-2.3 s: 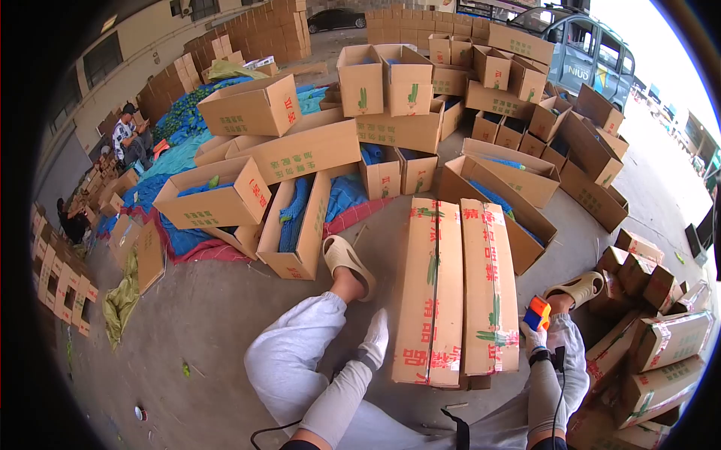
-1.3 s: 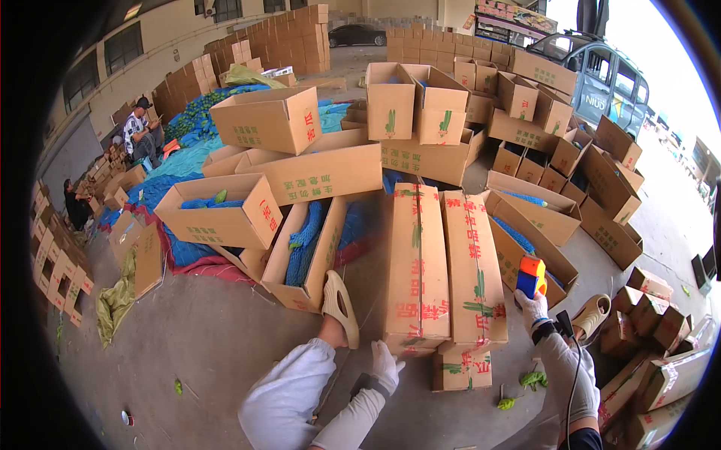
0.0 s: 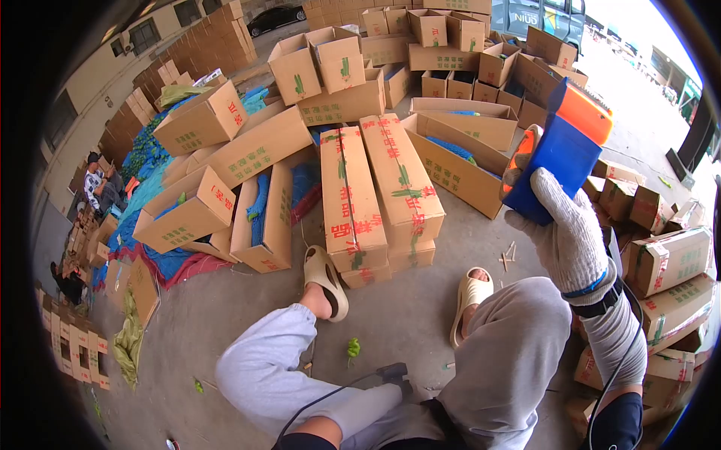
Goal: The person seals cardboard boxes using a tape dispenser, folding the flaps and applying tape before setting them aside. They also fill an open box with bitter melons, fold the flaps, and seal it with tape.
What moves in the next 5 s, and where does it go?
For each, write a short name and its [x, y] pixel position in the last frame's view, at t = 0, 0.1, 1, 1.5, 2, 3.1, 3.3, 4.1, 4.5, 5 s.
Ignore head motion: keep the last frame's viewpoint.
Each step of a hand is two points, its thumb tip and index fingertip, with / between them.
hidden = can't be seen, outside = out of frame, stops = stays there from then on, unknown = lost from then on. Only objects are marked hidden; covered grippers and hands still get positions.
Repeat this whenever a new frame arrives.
blue and orange tape dispenser: [560, 152] [513, 180] [495, 112] [561, 183] [549, 172] [489, 114] [447, 135] [384, 153] [400, 153] [368, 148]
long cardboard box of bitter melons: [456, 164] [456, 164] [456, 164] [456, 164] [474, 132] [347, 158] [341, 163] [344, 156] [344, 177] [328, 177]
left hand: [401, 316]/[401, 311] [389, 299]/[388, 295] [414, 326]/[418, 324] [445, 144]/[453, 134] [465, 135]/[472, 132] [241, 160]/[239, 163] [285, 180]/[282, 183] [335, 140]/[318, 118] [345, 181]/[334, 158] [314, 159]/[319, 153]
right hand: [540, 181]/[522, 167] [508, 199]/[495, 197] [489, 118]/[483, 114] [560, 196]/[546, 186] [542, 176]/[533, 177] [507, 101]/[491, 110] [459, 123]/[454, 136] [396, 151]/[398, 157] [408, 148]/[407, 159] [371, 142]/[383, 150]

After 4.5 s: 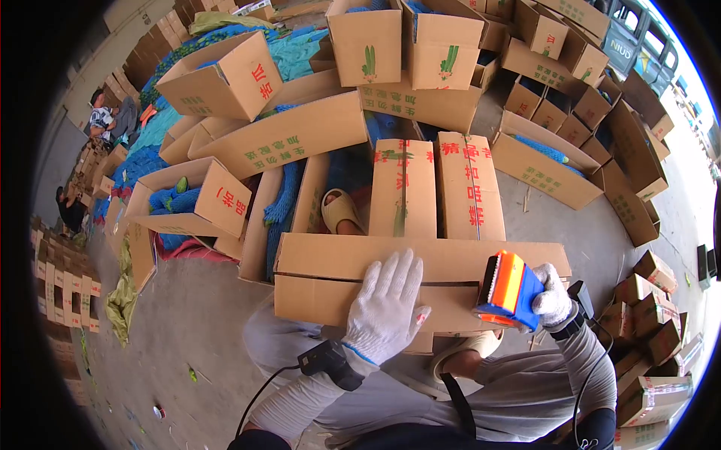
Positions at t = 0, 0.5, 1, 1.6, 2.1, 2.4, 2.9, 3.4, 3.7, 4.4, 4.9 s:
blue and orange tape dispenser: [510, 291] [472, 269] [478, 270] [524, 269] [509, 278] [506, 273] [502, 269] [432, 270] [424, 273] [452, 275] [582, 286]
long cardboard box of bitter melons: [419, 283] [397, 278] [403, 278] [403, 278] [403, 278] [403, 278] [403, 278] [403, 278] [386, 278] [421, 285] [466, 282]
left hand: [424, 309]/[417, 264] [391, 291]/[396, 260] [403, 262]/[436, 243] [188, 284]/[223, 240] [423, 265]/[466, 253] [448, 260]/[472, 249] [260, 234]/[290, 221] [221, 243]/[243, 234] [287, 266]/[299, 261] [386, 261]/[378, 223] [393, 258]/[389, 218]
right hand: [528, 307]/[512, 295] [486, 278]/[490, 273] [487, 282]/[493, 274] [536, 276]/[542, 270] [520, 287]/[526, 279] [516, 284]/[522, 278] [512, 283]/[514, 269] [424, 274]/[468, 261] [408, 275]/[460, 258] [443, 273]/[480, 252] [588, 287]/[589, 280]

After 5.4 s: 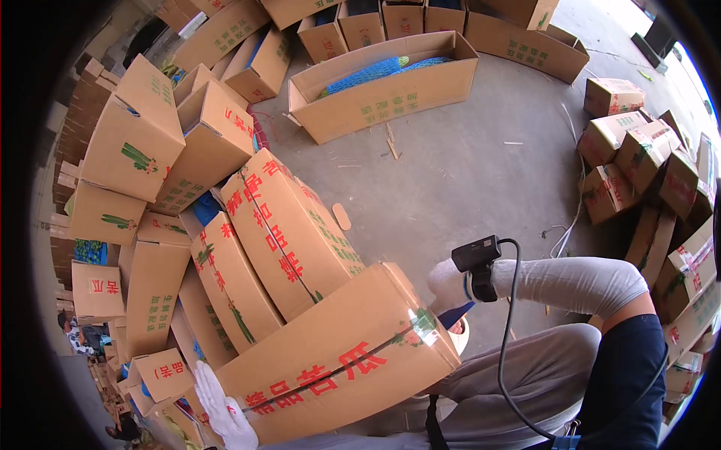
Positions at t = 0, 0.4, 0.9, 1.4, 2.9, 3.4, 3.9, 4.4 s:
blue and orange tape dispenser: [453, 321] [508, 306] outside [504, 435] [456, 341] [366, 194] [320, 133] [525, 238]
long cardboard box of bitter melons: [327, 366] [305, 353] [316, 324] [316, 324] [316, 324] [316, 324] [316, 324] [303, 336]
left hand: [230, 401]/[207, 373] [247, 437]/[231, 420] outside [452, 442]/[496, 409] [390, 244]/[374, 255] [348, 214]/[302, 184] [275, 199]/[304, 175] [384, 331]/[369, 281]
right hand: [441, 301]/[453, 280] [506, 298]/[536, 289] outside outside/[506, 435] [450, 354]/[438, 332] [373, 210]/[360, 201] [327, 107]/[310, 97] [498, 268]/[502, 244]

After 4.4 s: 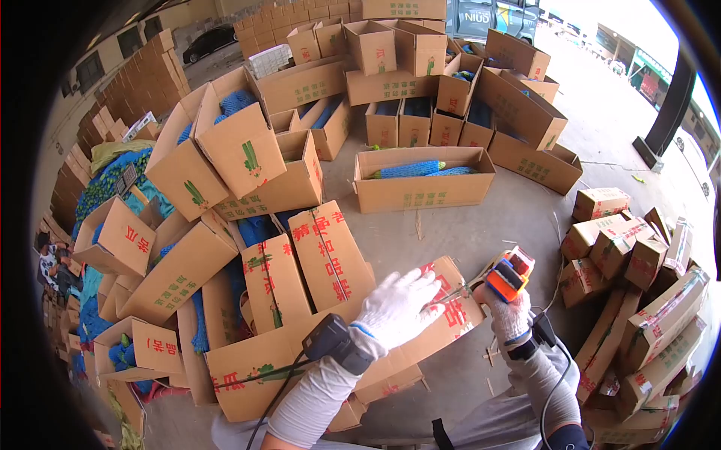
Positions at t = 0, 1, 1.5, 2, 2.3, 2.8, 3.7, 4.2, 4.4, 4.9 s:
blue and orange tape dispenser: [507, 276] [309, 302] [528, 353] [502, 426] [476, 434] [448, 414] [484, 289] [483, 345] [511, 344] [588, 335]
long cardboard box of bitter melons: [344, 337] [336, 383] [371, 362] [371, 362] [371, 362] [371, 362] [371, 362] [388, 353] [468, 365] hidden
left hand: [433, 309]/[427, 284] [354, 406]/[404, 407] [394, 426]/[421, 408] [513, 400]/[524, 402] [496, 320]/[501, 321] [457, 311]/[461, 297] [460, 296]/[454, 300] [280, 339]/[276, 313] unknown
right hand: [492, 291]/[495, 279] [316, 315]/[325, 314] [518, 381]/[508, 354] outside/[489, 434] outside/[466, 449] [441, 418]/[432, 408] [490, 272]/[485, 261] [464, 354]/[458, 350] unknown

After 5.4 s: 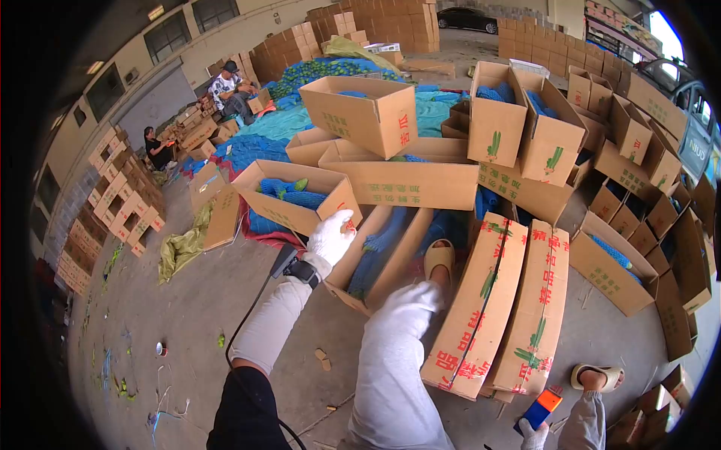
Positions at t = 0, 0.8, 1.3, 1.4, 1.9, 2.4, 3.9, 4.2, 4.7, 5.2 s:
blue and orange tape dispenser: [539, 412] [551, 395] [607, 413] [615, 406] [648, 353] [608, 346] [598, 334] [559, 322] [557, 324] [561, 329]
long cardboard box of bitter melons: [295, 197] [416, 216] [557, 318] [566, 318] [566, 318] [512, 316] [496, 323] [496, 322] [485, 316] [485, 316]
left hand: [354, 235]/[352, 214] [429, 233]/[428, 215] [578, 391]/[593, 381] [544, 380]/[572, 361] [489, 357]/[502, 341] [439, 293]/[430, 285] [523, 349]/[535, 315] [518, 337]/[523, 321] [528, 301]/[543, 299] [383, 245]/[402, 244]
right hand: [524, 419]/[531, 410] [536, 398]/[534, 401] [599, 411]/[595, 408] [610, 407]/[608, 403] [658, 364]/[648, 353] [620, 354]/[607, 337] [600, 343]/[594, 325] [573, 327]/[562, 333] [568, 330]/[562, 334] [567, 339]/[571, 336]

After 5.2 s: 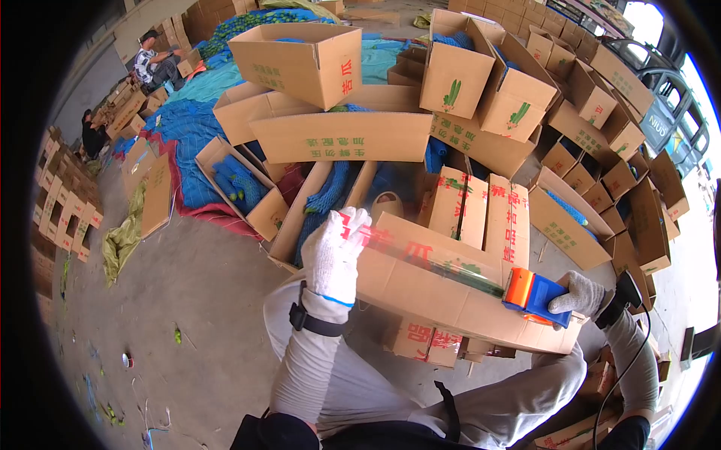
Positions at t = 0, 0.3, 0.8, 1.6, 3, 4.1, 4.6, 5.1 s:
blue and orange tape dispenser: [537, 298] [506, 290] [497, 291] [589, 342] [568, 399] [550, 416] [524, 370] [586, 253]
long cardboard box of bitter melons: [456, 281] [456, 281] [452, 286] [510, 298] stops
left hand: [334, 217]/[355, 213] [311, 211]/[326, 211] [363, 256]/[364, 240] [461, 266]/[465, 233] [572, 363]/[575, 349] [612, 308]/[610, 306] [595, 287]/[596, 285] [582, 267]/[579, 250]
right hand: [546, 310]/[546, 304] [506, 294]/[519, 290] [479, 288]/[515, 285] [588, 342]/[592, 341] [577, 405]/[567, 397] [548, 425]/[543, 420] [522, 368]/[521, 355] [593, 243]/[590, 235]

